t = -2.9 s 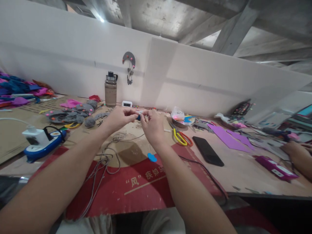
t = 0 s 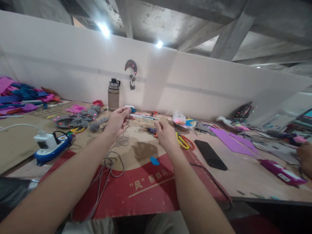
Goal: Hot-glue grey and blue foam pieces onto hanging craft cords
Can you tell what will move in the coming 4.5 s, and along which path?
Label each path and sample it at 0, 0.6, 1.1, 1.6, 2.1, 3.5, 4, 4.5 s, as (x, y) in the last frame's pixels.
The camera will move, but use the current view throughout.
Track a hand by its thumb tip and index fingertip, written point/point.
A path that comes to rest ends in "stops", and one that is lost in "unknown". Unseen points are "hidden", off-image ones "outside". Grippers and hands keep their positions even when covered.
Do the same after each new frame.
blue hot glue gun: (153, 131) (151, 125) (149, 119) (148, 120) (148, 120) hidden (162, 137) (162, 137)
small blue and grey foam piece on a cord: (133, 110) (129, 111) (130, 114) (131, 115) (132, 115) (136, 116) (140, 117) (140, 118)
left hand: (132, 110)/(131, 109) (129, 109)/(127, 113) (131, 113)/(129, 115) (131, 114)/(130, 116) (131, 114)/(130, 116) (134, 116)/(136, 115) (140, 117)/(139, 117) (140, 118)/(141, 118)

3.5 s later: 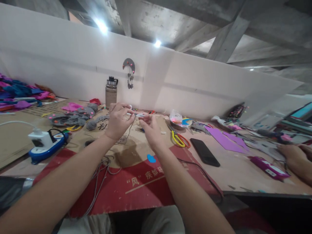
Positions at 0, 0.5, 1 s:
right hand: (143, 120)/(146, 119) (140, 116)/(140, 117) (140, 116)/(139, 118)

